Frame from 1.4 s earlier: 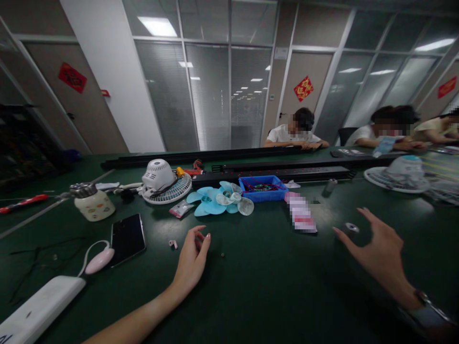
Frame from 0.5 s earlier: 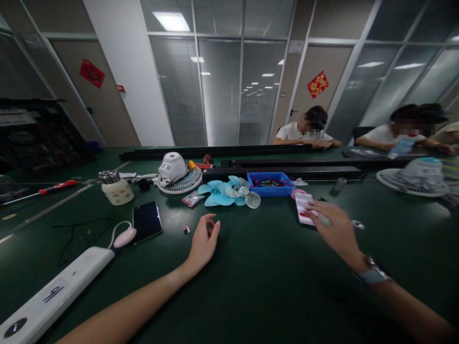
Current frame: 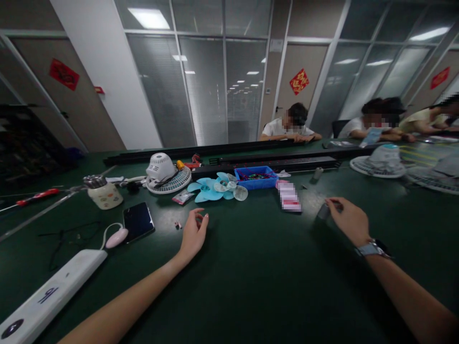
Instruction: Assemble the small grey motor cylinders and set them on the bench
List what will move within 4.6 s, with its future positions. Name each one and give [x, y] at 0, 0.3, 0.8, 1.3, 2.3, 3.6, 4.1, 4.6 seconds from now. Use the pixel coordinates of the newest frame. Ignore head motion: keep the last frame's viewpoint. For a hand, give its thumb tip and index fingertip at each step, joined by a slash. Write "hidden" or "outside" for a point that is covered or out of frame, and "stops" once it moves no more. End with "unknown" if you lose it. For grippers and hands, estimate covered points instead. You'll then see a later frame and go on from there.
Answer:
small grey motor cylinder: [325, 210] [325, 210] [325, 211] [270, 210] [233, 214] [286, 205] [307, 204] [273, 196]
left hand: [160, 215]/[156, 210] [160, 216]/[157, 210] [161, 216]/[157, 210] [161, 216]/[158, 210] [187, 208]/[189, 206] [104, 207]/[93, 202] [154, 209]/[152, 202] [163, 227]/[168, 228]
right hand: [283, 202]/[284, 201] [283, 203]/[287, 204] [275, 210]/[283, 205] [223, 217]/[227, 209] [193, 226]/[195, 219] [252, 212]/[256, 209] [277, 211]/[284, 213] [208, 235]/[197, 222]

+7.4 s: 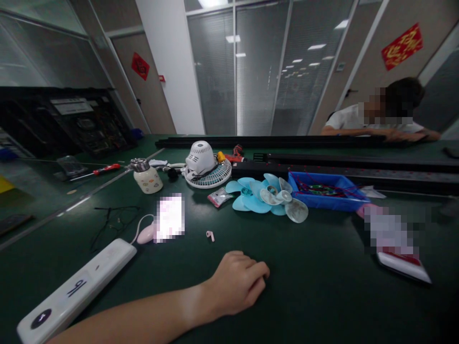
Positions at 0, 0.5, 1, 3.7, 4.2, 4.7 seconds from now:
pink wireless earbud: [210, 236] [210, 236] [210, 236] [210, 236] [247, 264] hidden
left hand: [215, 278]/[219, 280] [217, 287]/[220, 287] [218, 284]/[224, 282] [165, 206]/[149, 189] [194, 238]/[206, 217] [209, 262]/[217, 247]

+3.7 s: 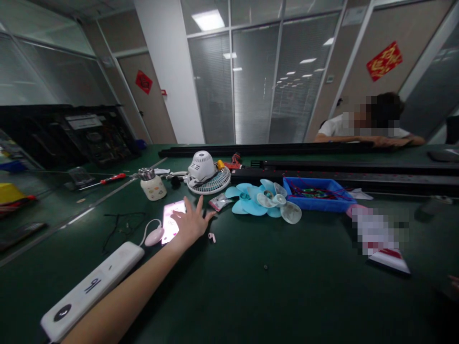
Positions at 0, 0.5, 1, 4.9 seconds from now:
pink wireless earbud: [212, 237] [241, 261] hidden [224, 247]
left hand: [166, 211]/[152, 196] [192, 236]/[202, 217] [206, 258]/[213, 244] [206, 248]/[215, 234]

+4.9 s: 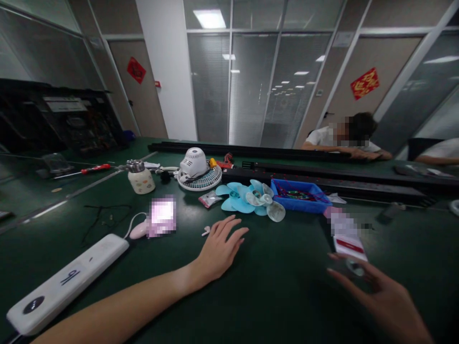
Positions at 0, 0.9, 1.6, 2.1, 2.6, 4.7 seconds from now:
small grey motor cylinder: [349, 269] [280, 265] [285, 272] [429, 289] outside hidden
left hand: [193, 241]/[201, 229] [232, 258]/[234, 252] [212, 260]/[215, 257] [212, 256]/[215, 250] [203, 242]/[207, 241] [164, 214]/[177, 207]
right hand: [277, 274]/[277, 255] [225, 272]/[221, 261] [222, 274]/[219, 253] [324, 269]/[318, 254] [372, 283]/[403, 264] unknown

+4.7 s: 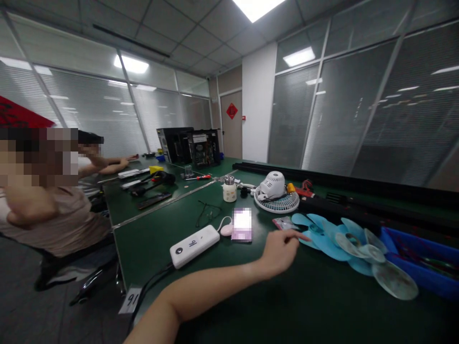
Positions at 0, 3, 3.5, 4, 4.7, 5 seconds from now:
left hand: [251, 241]/[266, 239] [313, 308]/[317, 295] outside [321, 340]/[328, 338] [302, 296]/[297, 288] [302, 293]/[296, 287]

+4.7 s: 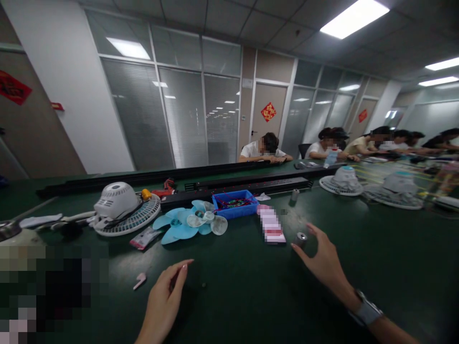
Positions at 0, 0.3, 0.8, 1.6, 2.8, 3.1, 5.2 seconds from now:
small grey motor cylinder: [301, 241] [301, 241] [301, 241] [301, 241] [222, 285] [222, 287] [266, 253]
left hand: [139, 268]/[142, 262] [137, 267]/[140, 262] [139, 267]/[140, 263] [140, 269]/[140, 264] [164, 293]/[170, 276] [171, 284]/[174, 283] [124, 272]/[138, 264]
right hand: [248, 246]/[256, 228] [169, 300]/[160, 272] [190, 265]/[180, 262] [260, 233]/[254, 228] [163, 310]/[162, 284] [162, 314]/[167, 286] [158, 299]/[148, 288]

